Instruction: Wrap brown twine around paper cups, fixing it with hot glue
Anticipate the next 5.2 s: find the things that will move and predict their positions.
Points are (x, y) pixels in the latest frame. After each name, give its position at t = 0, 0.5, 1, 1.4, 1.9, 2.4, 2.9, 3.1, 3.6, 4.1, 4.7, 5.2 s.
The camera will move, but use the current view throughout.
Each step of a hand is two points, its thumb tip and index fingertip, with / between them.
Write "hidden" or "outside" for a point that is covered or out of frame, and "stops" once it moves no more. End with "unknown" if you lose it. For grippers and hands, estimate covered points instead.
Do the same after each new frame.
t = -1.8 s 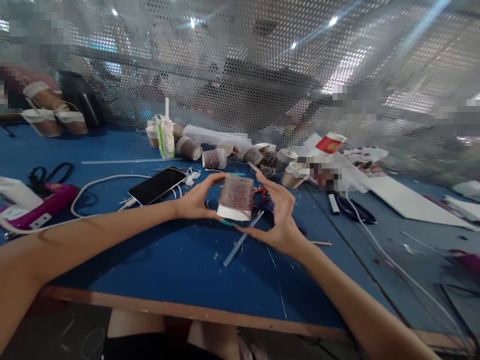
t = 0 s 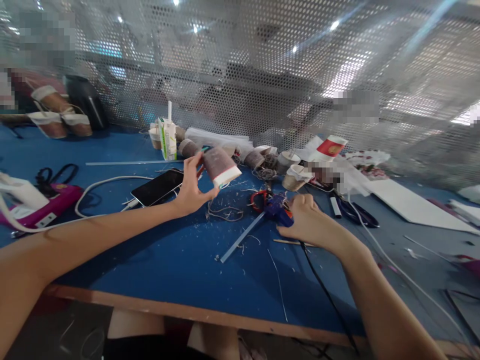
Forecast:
twine-wrapped paper cup: (221, 167) (224, 175) (224, 180) (224, 182) (225, 183) (223, 179) (226, 182) (226, 181) (223, 178) (226, 181) (228, 194) (229, 190)
blue hot glue gun: (278, 209) (288, 190) (270, 217) (260, 216) (261, 216) (273, 211) (274, 205) (278, 197) (265, 209) stops
brown twine strand: (224, 212) (224, 212) (224, 212) (224, 212) (224, 212) (224, 212) (224, 212) (224, 212) (224, 212) (232, 208) (253, 199) (245, 218)
left hand: (220, 187)/(202, 152) (224, 192)/(217, 159) (221, 197)/(222, 165) (221, 198)/(223, 166) (221, 198)/(223, 167) (225, 197)/(219, 163) (224, 201)/(219, 163) (224, 204)/(217, 163) (223, 203)/(213, 160) (225, 203)/(219, 163) (219, 211)/(228, 174) (227, 211)/(229, 173)
right hand: (277, 222)/(285, 207) (284, 200)/(287, 192) (254, 220)/(259, 226) (250, 218)/(261, 228) (251, 217)/(263, 228) (258, 211)/(270, 225) (261, 206)/(272, 217) (271, 204)/(280, 207) (248, 214)/(262, 207) (260, 217)/(262, 219) (271, 195)/(277, 198) (255, 218)/(254, 230)

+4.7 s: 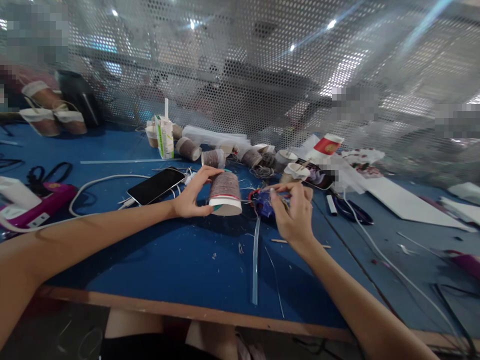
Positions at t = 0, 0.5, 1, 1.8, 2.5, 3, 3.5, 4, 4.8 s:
twine-wrapped paper cup: (226, 193) (227, 189) (227, 190) (224, 189) (227, 191) (227, 188) (228, 189) (236, 207) (228, 191)
brown twine strand: (251, 197) (243, 217) (247, 202) (238, 212) (249, 200) (247, 200) (248, 205) (246, 210) (242, 217)
left hand: (217, 210)/(226, 173) (225, 209)/(227, 171) (222, 208)/(227, 172) (225, 210)/(227, 173) (222, 212)/(225, 171) (217, 207)/(222, 172) (217, 210)/(218, 173) (221, 225)/(231, 183) (225, 211)/(227, 173)
right hand: (269, 193)/(275, 197) (253, 216)/(252, 228) (282, 191)/(278, 211) (243, 220)/(243, 227) (273, 186)/(274, 208) (269, 214)/(263, 217) (282, 199)/(282, 220) (236, 230)/(252, 185) (247, 234)/(240, 223)

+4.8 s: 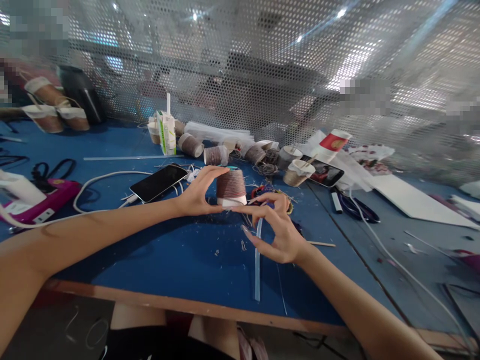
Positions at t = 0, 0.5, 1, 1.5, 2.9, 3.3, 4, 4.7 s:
twine-wrapped paper cup: (232, 188) (227, 187) (229, 188) (231, 189) (235, 192) (236, 199) (231, 181) (230, 178)
blue hot glue gun: (269, 204) (269, 204) (269, 204) (269, 204) (269, 204) (269, 204) (269, 202) (296, 186)
brown twine strand: (246, 215) (244, 210) (244, 212) (241, 213) (247, 216) (236, 215) (236, 212) (236, 212)
left hand: (228, 209)/(230, 170) (226, 203)/(233, 172) (226, 210)/(236, 169) (228, 209)/(237, 167) (225, 207)/(234, 171) (227, 221)/(236, 175) (229, 199)/(222, 164) (225, 193)/(220, 161)
right hand: (250, 232)/(244, 220) (277, 210)/(276, 214) (279, 194)/(290, 195) (246, 220)/(231, 211) (262, 210)/(279, 189) (243, 213)/(256, 191) (271, 215)/(274, 195) (281, 186)/(274, 194)

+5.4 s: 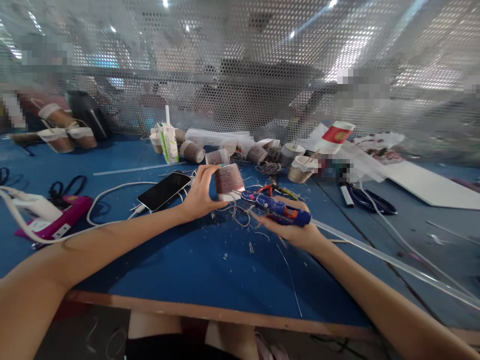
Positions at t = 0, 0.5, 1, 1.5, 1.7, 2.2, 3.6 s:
twine-wrapped paper cup: (229, 181) (229, 181) (227, 179) (229, 180) (229, 180) (230, 182) (232, 194)
blue hot glue gun: (279, 209) (273, 209) (282, 202) (278, 200) (278, 199) (273, 204) (273, 204)
brown twine strand: (241, 215) (241, 215) (241, 215) (241, 215) (241, 215) (241, 215) (253, 202)
left hand: (230, 198)/(222, 167) (230, 197)/(221, 167) (229, 196)/(218, 165) (228, 196)/(217, 165) (230, 199)/(217, 164) (228, 200)/(217, 165) (228, 207)/(229, 177)
right hand: (256, 215)/(270, 220) (253, 212)/(267, 220) (262, 208)/(272, 213) (268, 204)/(277, 208) (275, 209)/(285, 202) (261, 212)/(263, 201) (284, 207)/(275, 214)

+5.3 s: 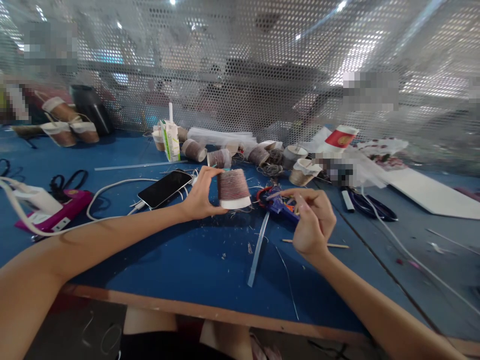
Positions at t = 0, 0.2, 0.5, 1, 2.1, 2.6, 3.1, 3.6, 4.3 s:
twine-wrapped paper cup: (234, 189) (240, 194) (243, 202) (243, 199) (241, 189) (243, 201) (241, 205) (234, 186) (230, 179)
blue hot glue gun: (279, 207) (279, 207) (279, 207) (279, 207) (279, 207) (279, 207) (279, 207) (279, 204) (300, 181)
brown twine strand: (260, 201) (258, 203) (253, 207) (244, 213) hidden hidden (246, 220) (246, 206) (246, 206)
left hand: (232, 208)/(226, 172) (233, 217)/(231, 175) (233, 226)/(240, 179) (235, 218)/(239, 176) (231, 212)/(230, 170) (228, 225)/(235, 169) (232, 230)/(245, 181) (231, 206)/(230, 169) (229, 198)/(221, 162)
right hand: (292, 198)/(281, 203) (264, 215)/(277, 185) (250, 220)/(270, 188) (252, 221)/(272, 194) unknown

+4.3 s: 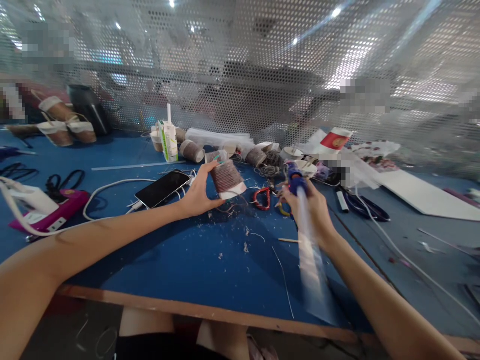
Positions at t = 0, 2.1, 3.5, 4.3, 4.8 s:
twine-wrapped paper cup: (228, 180) (228, 180) (230, 182) (235, 191) (235, 192)
blue hot glue gun: (295, 181) hidden (269, 201) stops
brown twine strand: (240, 205) (240, 205) (240, 205) (261, 205) (262, 200)
left hand: (226, 198)/(219, 163) (229, 200)/(221, 165) (230, 206)/(219, 164) (229, 214)/(229, 173) (230, 215)/(231, 175)

